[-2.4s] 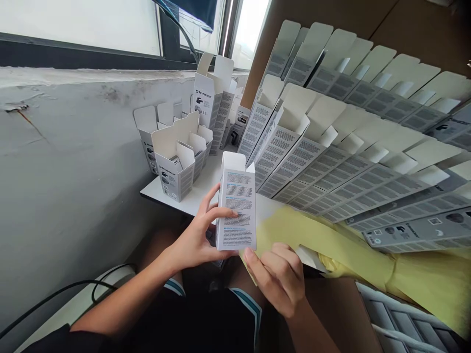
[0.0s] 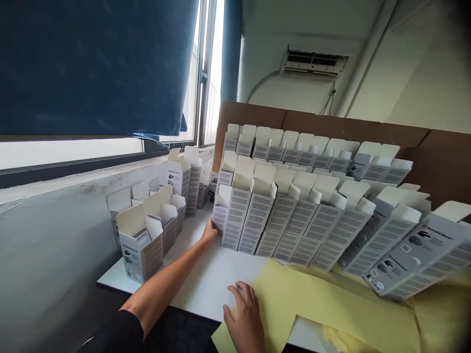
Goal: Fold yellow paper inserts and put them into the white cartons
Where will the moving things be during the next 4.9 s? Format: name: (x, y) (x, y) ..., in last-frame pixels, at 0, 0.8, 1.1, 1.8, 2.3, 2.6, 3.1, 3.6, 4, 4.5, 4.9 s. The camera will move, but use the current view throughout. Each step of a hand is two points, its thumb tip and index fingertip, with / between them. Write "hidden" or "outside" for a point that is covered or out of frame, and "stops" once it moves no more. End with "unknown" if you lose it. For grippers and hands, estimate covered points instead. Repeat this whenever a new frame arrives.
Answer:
white printed carton: (141, 248) (141, 248) (145, 245) (186, 249) stops
yellow paper sheet: (266, 309) (266, 309) (266, 309) (252, 318) (233, 349) (228, 351) outside outside outside (300, 327) (285, 287)
left hand: (219, 231)/(218, 214) (182, 266)/(167, 259) (150, 264)/(120, 245) (187, 300)/(161, 274) outside/(191, 333) outside outside outside outside (179, 343)/outside (195, 349)/outside
right hand: (232, 306)/(227, 289) (228, 303)/(228, 292) (239, 300)/(236, 289) outside outside outside outside outside outside outside/(328, 352) (269, 295)/(265, 310)

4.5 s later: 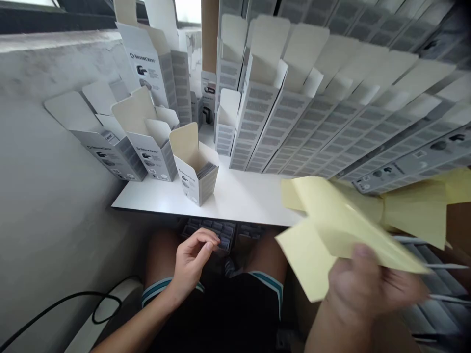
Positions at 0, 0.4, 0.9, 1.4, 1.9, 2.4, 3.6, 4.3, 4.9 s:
white printed carton: (196, 172) (196, 172) (196, 172) (196, 172) (206, 180) (214, 195) (209, 200) (216, 201) (203, 96)
yellow paper sheet: (346, 226) (308, 195) (284, 202) stops
left hand: (213, 241)/(217, 248) (224, 240)/(225, 250) (220, 234)/(223, 241) (214, 236)/(210, 223) (205, 201)/(192, 176) (225, 241)/(216, 206) (220, 243)/(213, 207) (219, 236)/(215, 211) (219, 121)/(204, 101)
right hand: (360, 244)/(361, 238) (287, 201)/(279, 211) (240, 239)/(237, 235) (239, 241)/(239, 249) (250, 231)/(249, 238) (260, 232)/(256, 240) (242, 253)/(237, 260) (226, 237)/(242, 199) (235, 210)/(240, 191)

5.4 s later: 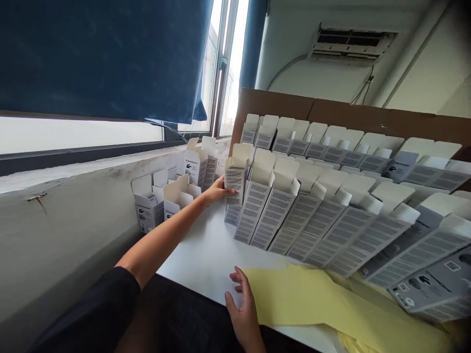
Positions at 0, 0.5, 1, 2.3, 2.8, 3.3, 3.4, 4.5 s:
white printed carton: (177, 201) (177, 201) (177, 201) (190, 221) (209, 230) stops
yellow paper sheet: (286, 296) (286, 296) (286, 296) (286, 296) (283, 305) (232, 342) outside outside
left hand: (236, 193)/(235, 180) (238, 191)/(239, 175) (238, 201)/(235, 173) (194, 234)/(177, 213) (207, 272)/(188, 248) (198, 328)/(205, 320) (190, 339)/(203, 325) outside
right hand: (231, 293)/(235, 269) (230, 293)/(234, 271) (231, 293)/(233, 271) (243, 298)/(237, 298) (275, 341)/(257, 317) outside/(213, 345) (226, 352)/(226, 317) outside

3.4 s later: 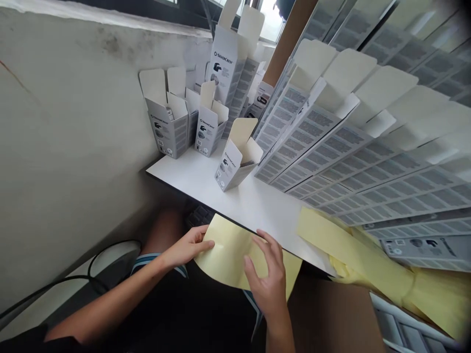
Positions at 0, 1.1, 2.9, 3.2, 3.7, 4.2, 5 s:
white printed carton: (238, 160) (238, 160) (238, 160) (238, 160) (239, 163) (259, 217) (250, 213)
yellow paper sheet: (244, 257) (226, 285) (313, 228) stops
left hand: (218, 243)/(226, 235) (225, 284)/(228, 279) (237, 248)/(237, 255) (247, 252)/(249, 254) (234, 186)/(221, 152) (245, 274)/(254, 228) (245, 262)/(249, 229)
right hand: (249, 257)/(252, 236) (229, 285)/(217, 277) (293, 258)/(297, 245) (254, 253)/(249, 259) (268, 259)/(263, 264) (266, 278)/(260, 283) (252, 276)/(248, 279)

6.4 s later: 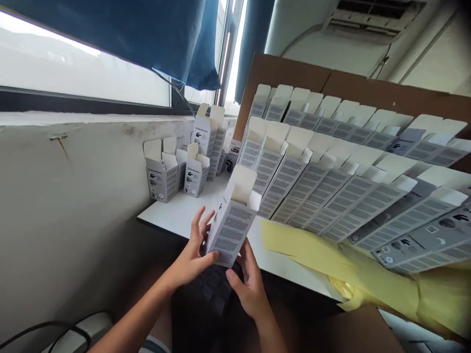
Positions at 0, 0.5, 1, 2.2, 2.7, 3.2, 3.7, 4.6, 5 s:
white printed carton: (233, 221) (235, 187) (242, 182) (241, 177) stops
white printed carton: (196, 174) (196, 174) (196, 174) (203, 178) (223, 201) stops
yellow paper sheet: (300, 245) (300, 245) (300, 245) (300, 245) (306, 248) (269, 272) (243, 300) (212, 314) (206, 349)
left hand: (220, 251)/(207, 210) (229, 204)/(226, 184) (237, 203)/(233, 183) (205, 175)/(203, 176) (232, 199)/(231, 195) (220, 266)/(216, 257) (200, 287)/(206, 285) (213, 313)/(214, 304) (207, 322)/(209, 330)
right hand: (229, 268)/(244, 234) (235, 246)/(239, 226) (237, 246)/(240, 227) (237, 247)/(235, 232) (274, 257)/(270, 237) (266, 304)/(246, 290) (235, 308)/(236, 274) (218, 310)/(213, 315) (213, 328)/(208, 340)

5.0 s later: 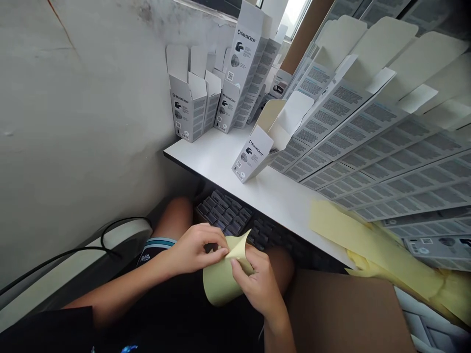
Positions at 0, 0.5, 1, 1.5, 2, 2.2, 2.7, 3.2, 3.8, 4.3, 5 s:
yellow paper sheet: (226, 270) (225, 273) (227, 271) (229, 263) (233, 255) (238, 249) (241, 250) (241, 255) (234, 261) (233, 266) (259, 242)
left hand: (228, 252)/(229, 258) (230, 255)/(230, 263) (229, 255)/(230, 262) (227, 245)/(228, 251) (231, 236)/(231, 226) (241, 238)/(245, 224) (248, 246)/(247, 242) (244, 240)/(243, 242) (241, 240)/(243, 243) (243, 243)/(245, 244) (232, 220)/(231, 228)
right hand: (233, 257)/(227, 264) (232, 260)/(228, 267) (233, 258)/(227, 260) (235, 253)/(231, 259) (245, 250)/(241, 255) (251, 248)/(252, 259) (251, 247)/(251, 264) (248, 245)/(242, 255) (247, 247)/(252, 267) (247, 247)/(247, 265) (289, 239)/(288, 248)

